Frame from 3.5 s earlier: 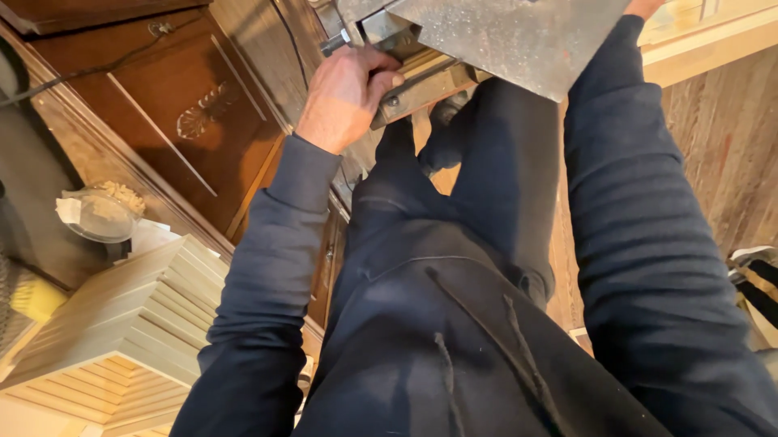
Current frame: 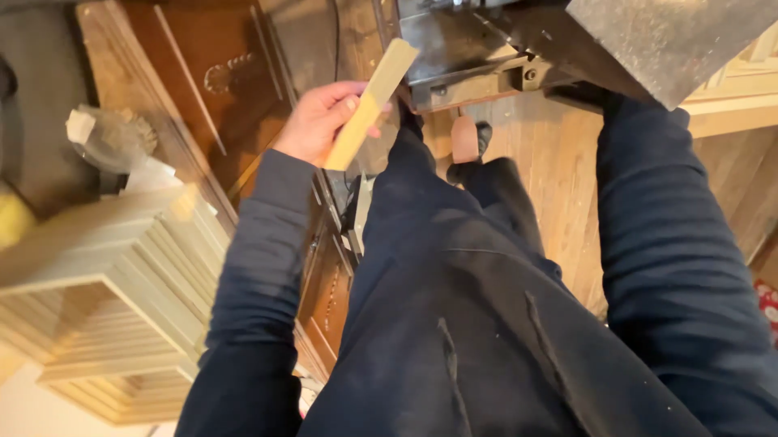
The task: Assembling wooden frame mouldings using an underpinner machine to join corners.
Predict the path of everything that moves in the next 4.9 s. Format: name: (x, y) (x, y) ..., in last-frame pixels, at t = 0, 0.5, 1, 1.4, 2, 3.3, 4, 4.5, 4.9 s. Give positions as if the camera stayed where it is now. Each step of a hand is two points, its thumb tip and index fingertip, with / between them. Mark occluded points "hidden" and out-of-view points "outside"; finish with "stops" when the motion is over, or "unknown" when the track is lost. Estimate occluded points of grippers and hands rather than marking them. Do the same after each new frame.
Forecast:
short pale wooden moulding strip: (368, 104) (548, 180) (670, 215) (693, 231) (699, 201) (690, 124) outside outside (767, 34)
short pale wooden moulding strip: (376, 107) (551, 178) (663, 210) (685, 223) (689, 196) (680, 124) outside outside (757, 68)
small wooden offcut block: hidden hidden hidden hidden hidden (716, 135) outside outside outside
left hand: (358, 97)/(379, 87) (524, 166)/(546, 157) (654, 224)/(657, 193) (678, 238)/(680, 208) (678, 208)/(682, 181) (635, 151)/(663, 125) outside outside (748, 76)/(715, 80)

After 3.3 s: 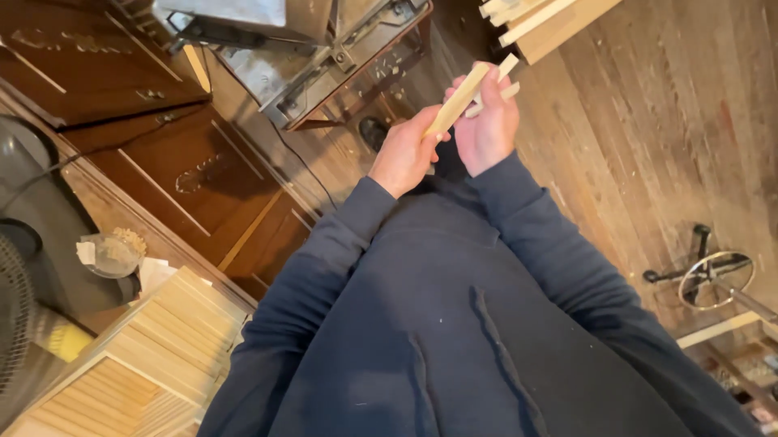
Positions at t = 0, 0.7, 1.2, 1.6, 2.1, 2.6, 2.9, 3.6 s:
short pale wooden moulding strip: (455, 102) outside outside outside outside outside stops
short pale wooden moulding strip: (462, 102) (577, 14) outside (547, 16) (589, 53) (578, 50) (568, 41) (487, 36)
small wooden offcut block: (501, 95) outside outside outside (620, 27) (611, 21) (602, 17) (555, 50)
left hand: (437, 138)/(448, 109) (548, 44)/(551, 34) (563, 19)/(548, 19) (528, 32)/(512, 45) outside outside (556, 49)/(543, 43) (484, 68)/(494, 61)
right hand: (496, 73)/(478, 69) outside outside outside (607, 24)/(589, 37) (601, 19)/(585, 35) (589, 12)/(570, 24) (543, 49)/(532, 71)

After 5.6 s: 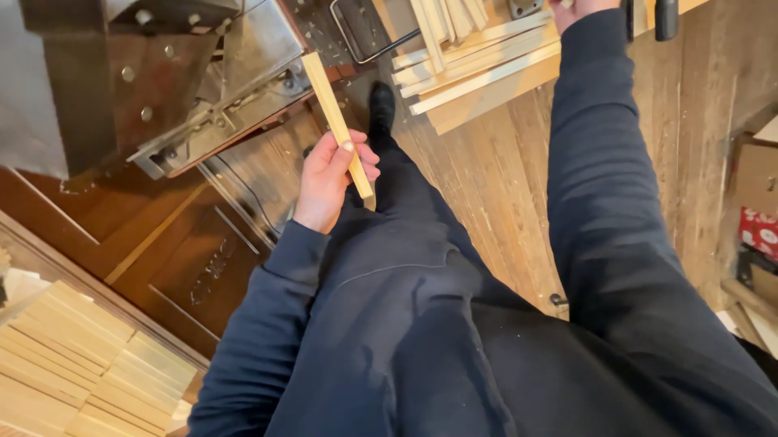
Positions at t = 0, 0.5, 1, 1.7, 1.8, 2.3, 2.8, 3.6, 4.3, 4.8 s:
short pale wooden moulding strip: (338, 125) (348, 137) (342, 139) (331, 127) (311, 142) (241, 181) (253, 171) (323, 191) (128, 204) hidden
long pale wooden moulding strip: hidden hidden hidden (497, 112) (475, 127) (443, 125) (442, 105) (394, 131) (267, 100) (221, 93)
small wooden offcut block: hidden hidden hidden (464, 125) (464, 123) (465, 114) (466, 105) (397, 149) (348, 128) (315, 113)
left hand: (347, 141)/(363, 136) (353, 154)/(367, 156) (358, 166)/(359, 167) (361, 160)/(353, 140) (336, 175)/(329, 162) (282, 205)/(276, 196) (291, 199)/(288, 195) (311, 208)/(313, 203) (160, 185)/(162, 177) (152, 154)/(154, 138)

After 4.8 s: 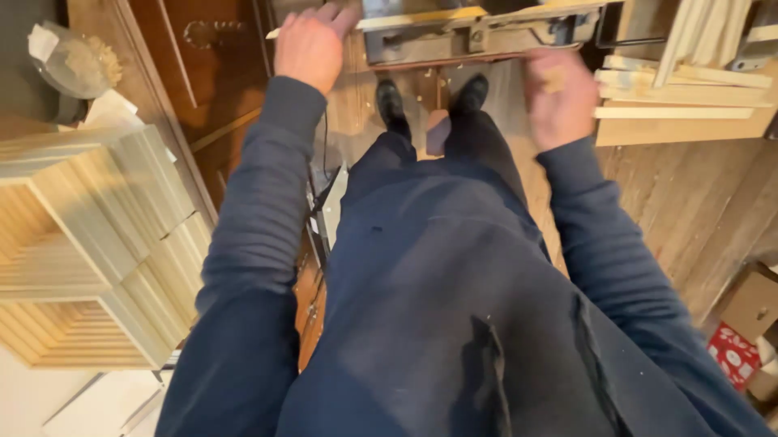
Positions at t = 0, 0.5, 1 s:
long pale wooden moulding strip: (450, 16) (427, 29) (394, 28)
left hand: (337, 30)/(350, 17) (300, 45)/(290, 33) (266, 55)/(255, 32)
right hand: (542, 73)/(535, 70) (387, 38)/(369, 30) (388, 38)/(371, 26)

